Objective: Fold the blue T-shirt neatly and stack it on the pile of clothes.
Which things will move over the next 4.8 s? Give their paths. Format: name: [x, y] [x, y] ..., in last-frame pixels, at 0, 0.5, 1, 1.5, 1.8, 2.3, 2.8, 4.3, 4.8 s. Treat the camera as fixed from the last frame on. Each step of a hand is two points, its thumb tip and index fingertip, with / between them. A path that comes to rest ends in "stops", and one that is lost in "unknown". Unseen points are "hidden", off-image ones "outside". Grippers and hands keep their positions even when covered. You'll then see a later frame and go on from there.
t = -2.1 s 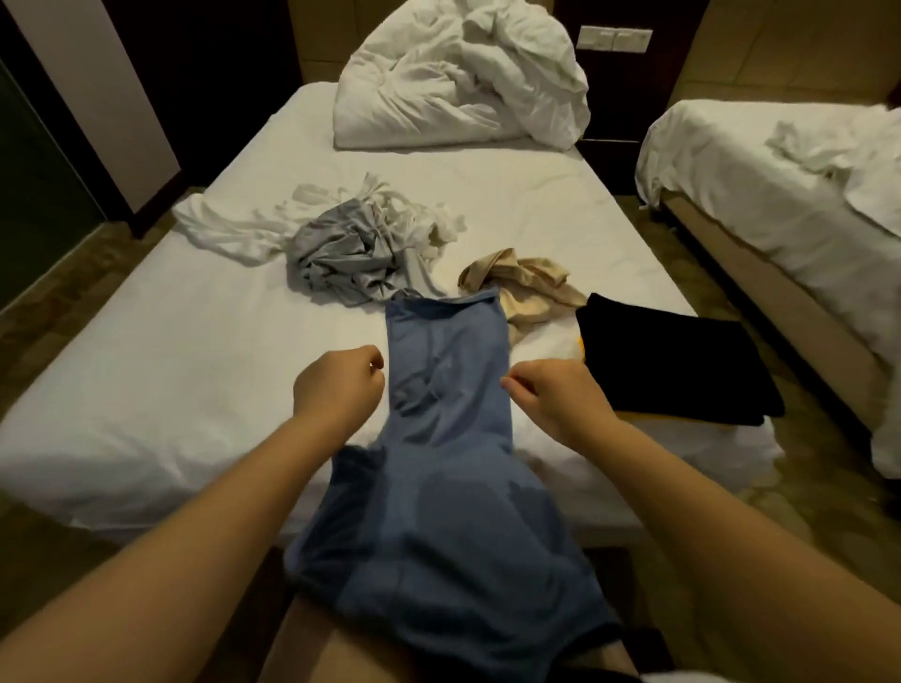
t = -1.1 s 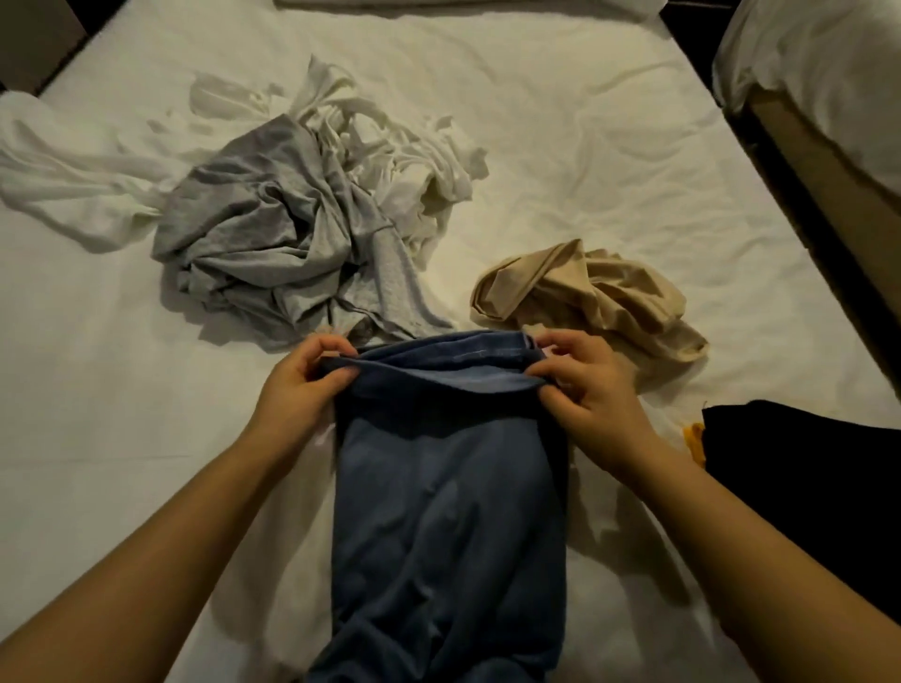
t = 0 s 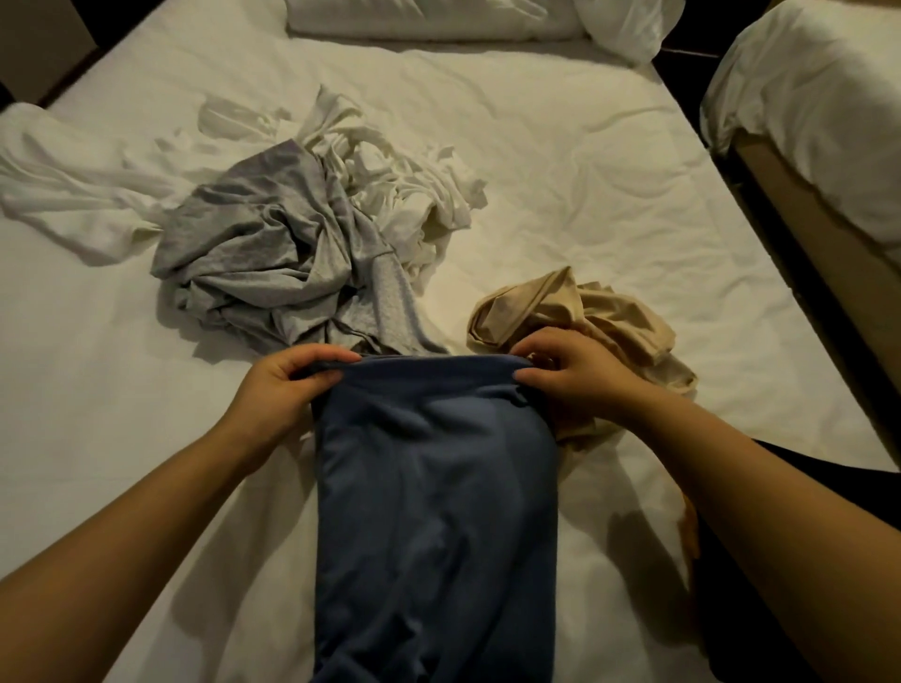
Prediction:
blue T-shirt: [436, 528] [435, 532] [434, 533] [436, 535] [437, 534] [435, 534] [433, 519] [436, 504] [437, 506]
left hand: [340, 370]/[363, 358] [336, 369]/[361, 361] [340, 370]/[361, 361] [341, 374]/[362, 360] [337, 372]/[359, 357] [336, 360]/[353, 338] [325, 352]/[336, 329] [344, 334]/[344, 332] [347, 345]/[350, 337]
right hand: [509, 368]/[501, 356] [513, 396]/[504, 398] [525, 399]/[519, 393] [510, 403]/[504, 393] [522, 389]/[519, 381] [538, 381]/[528, 371] [536, 340]/[534, 354] [513, 336]/[527, 352] [503, 337]/[504, 356]

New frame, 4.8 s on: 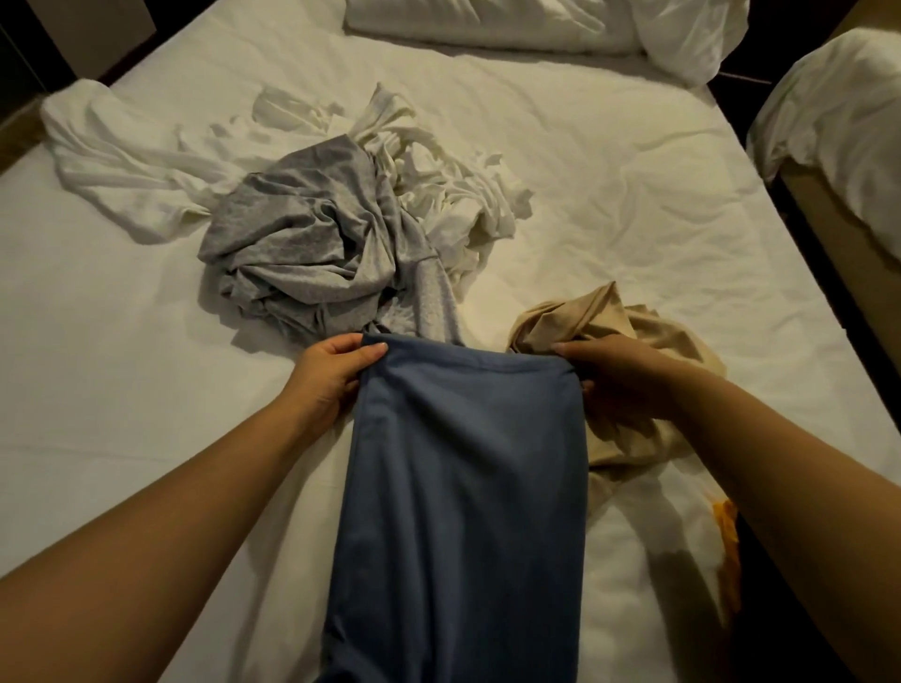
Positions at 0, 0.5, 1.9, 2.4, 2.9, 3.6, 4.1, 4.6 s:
blue T-shirt: [460, 521] [462, 522] [450, 562] outside outside outside outside outside
left hand: [384, 347]/[388, 339] [385, 353]/[390, 345] [381, 380]/[344, 346] outside/[246, 644] outside outside outside outside
right hand: [544, 354]/[542, 374] [555, 372]/[548, 361] [549, 383]/[573, 345] outside outside unknown

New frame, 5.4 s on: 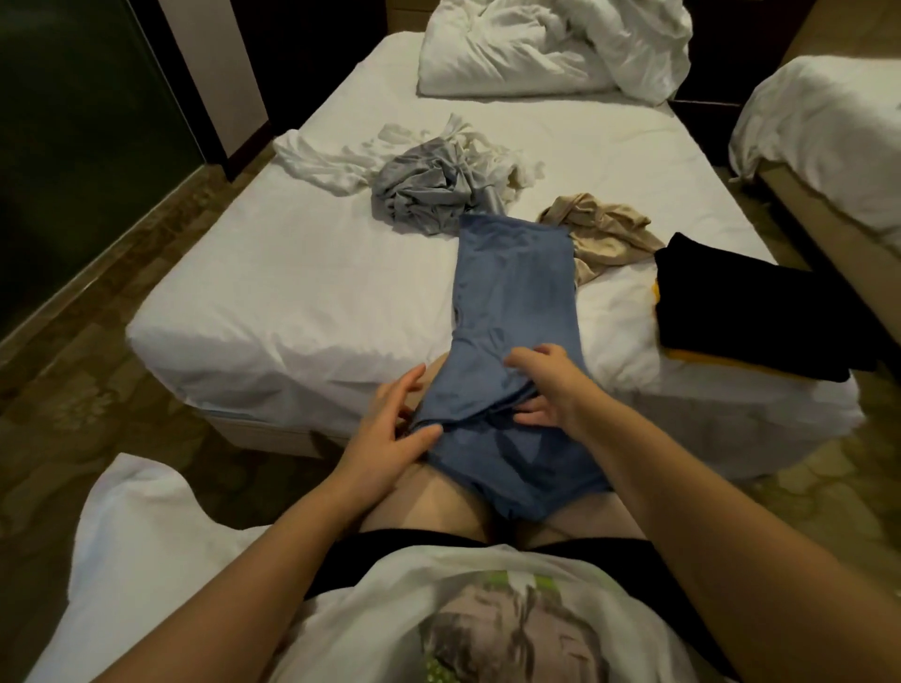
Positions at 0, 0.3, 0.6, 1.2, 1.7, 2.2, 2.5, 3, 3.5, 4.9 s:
blue T-shirt: [507, 369] [497, 362] [505, 366] [511, 364] [514, 360] [525, 342] [523, 361] [515, 369] [519, 278] [501, 315]
left hand: [443, 421]/[425, 362] [436, 405]/[441, 364] [446, 418]/[449, 393] [454, 495]/[463, 402] [431, 429]/[448, 420] [429, 404]/[449, 372] [429, 415]/[453, 408] [433, 407]/[448, 407] [479, 242]/[485, 244] [460, 266]/[472, 280]
right hand: [499, 362]/[522, 356] [501, 360]/[504, 343] [495, 417]/[495, 394] [492, 472]/[498, 467] [534, 479]/[531, 444] [616, 402]/[610, 379] [618, 405]/[633, 399] [622, 402]/[622, 390] [603, 239]/[617, 213] [551, 262]/[569, 252]

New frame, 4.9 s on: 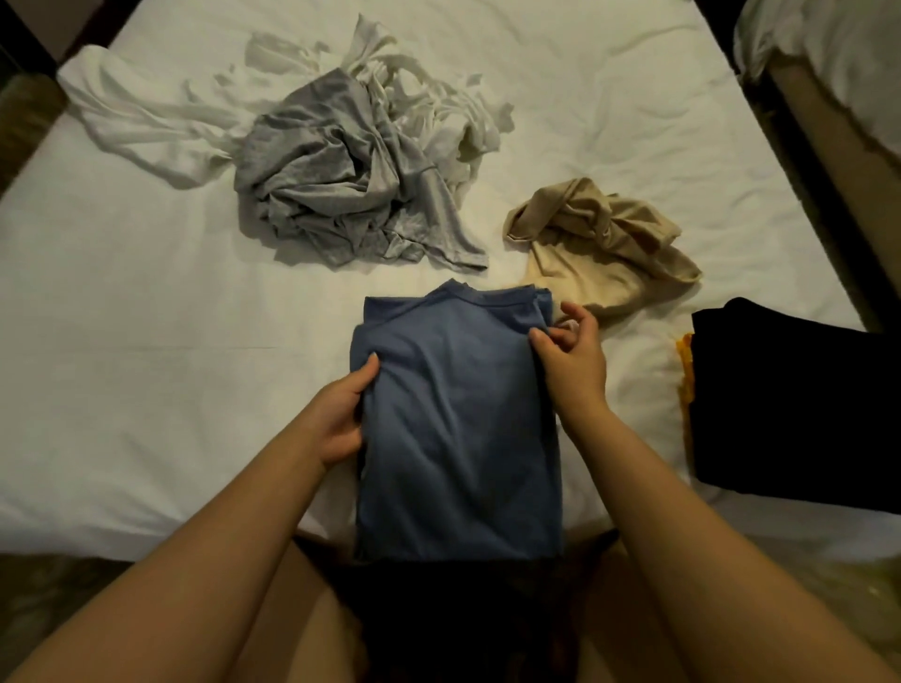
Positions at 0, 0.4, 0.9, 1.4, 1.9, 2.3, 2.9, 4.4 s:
blue T-shirt: [456, 427] [460, 430] [461, 439] [464, 496] [459, 549] [451, 583] [460, 564] [450, 442]
left hand: [384, 348]/[407, 363] [403, 399]/[382, 376] [422, 491]/[372, 421] [373, 578]/[347, 509] [375, 675]/[375, 595] [327, 665]/[353, 620] [354, 534]/[353, 551] [415, 430]/[387, 384]
right hand: [531, 327]/[558, 302] [539, 399]/[569, 372] [533, 495]/[571, 452] [549, 581]/[574, 516] [535, 655]/[532, 606] [551, 660]/[555, 638] [575, 536]/[579, 532] [496, 426]/[529, 378]

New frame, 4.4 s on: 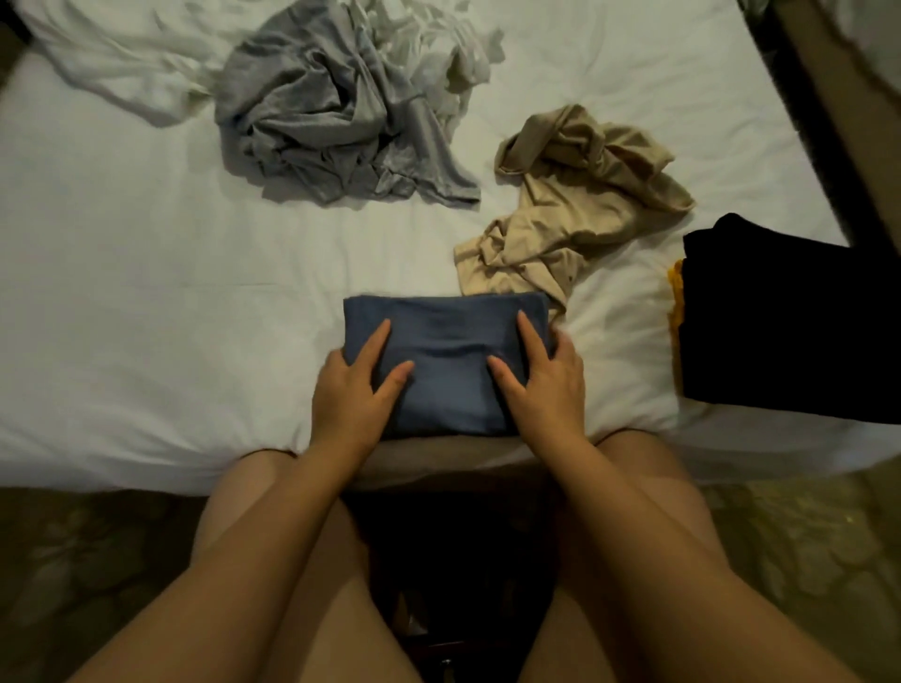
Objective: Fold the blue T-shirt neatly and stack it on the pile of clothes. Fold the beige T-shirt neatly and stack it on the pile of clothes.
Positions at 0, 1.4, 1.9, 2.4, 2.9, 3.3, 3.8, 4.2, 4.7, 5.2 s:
blue T-shirt: [446, 366] [852, 314] [793, 327] [862, 314] stops
beige printed T-shirt: [570, 204] [570, 204] [570, 204] [570, 204] [570, 204] [549, 225] outside outside hidden hidden
left hand: [411, 356]/[383, 316] [837, 291]/[823, 215] [799, 315]/[789, 261] [742, 271]/[695, 237] [532, 222]/[510, 193] [478, 211]/[452, 175] outside unknown
right hand: [491, 352]/[522, 307] [898, 310]/outside [789, 304]/[830, 259] [763, 237]/[767, 205] [608, 203]/[638, 161] [631, 157]/[623, 159] unknown

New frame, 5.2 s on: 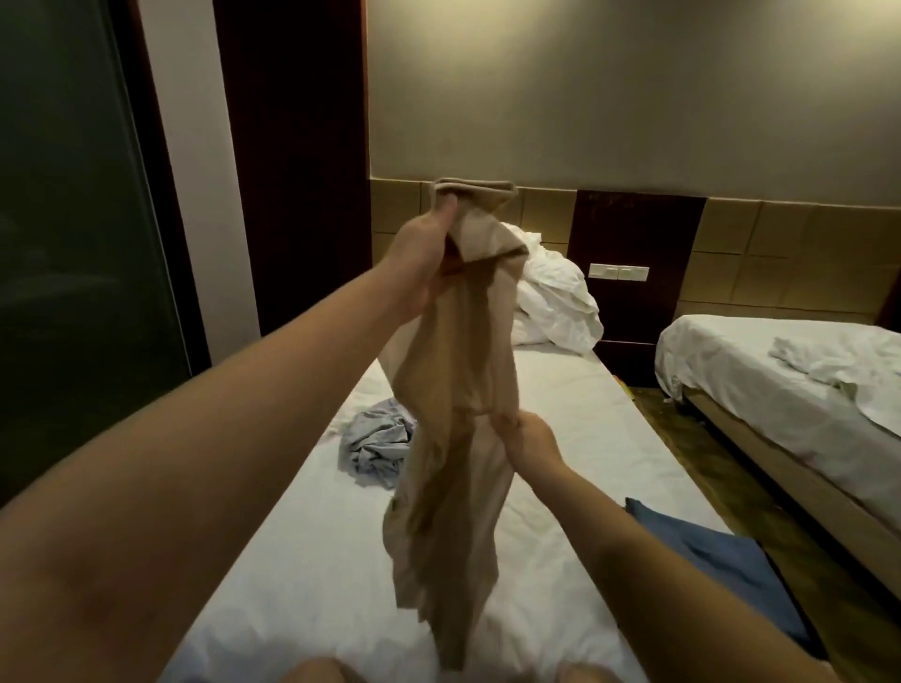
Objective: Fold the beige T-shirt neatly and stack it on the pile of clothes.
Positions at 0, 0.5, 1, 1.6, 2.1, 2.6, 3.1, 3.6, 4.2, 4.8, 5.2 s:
beige printed T-shirt: [453, 415] [526, 453] [451, 490] [492, 453] [510, 428] [485, 454] [457, 428] [450, 436] [435, 440] [454, 304] [466, 306]
left hand: [454, 197]/[480, 212] [532, 475]/[516, 458] [456, 368]/[459, 381] [512, 297]/[488, 296] [509, 240]/[514, 246] [406, 323]/[406, 323] [393, 286]/[401, 295] [400, 285]/[399, 302] [379, 267]/[378, 281] [320, 38]/[336, 61] [343, 58]/[358, 79]
right hand: [493, 411]/[488, 423] [496, 329]/[488, 310] [461, 429]/[461, 419] [507, 339]/[500, 335] [514, 375]/[515, 367] [572, 331]/[571, 330] [588, 302]/[593, 322] [579, 309]/[580, 321] [555, 357]/[536, 352] [625, 70]/[625, 73] [609, 72]/[593, 90]

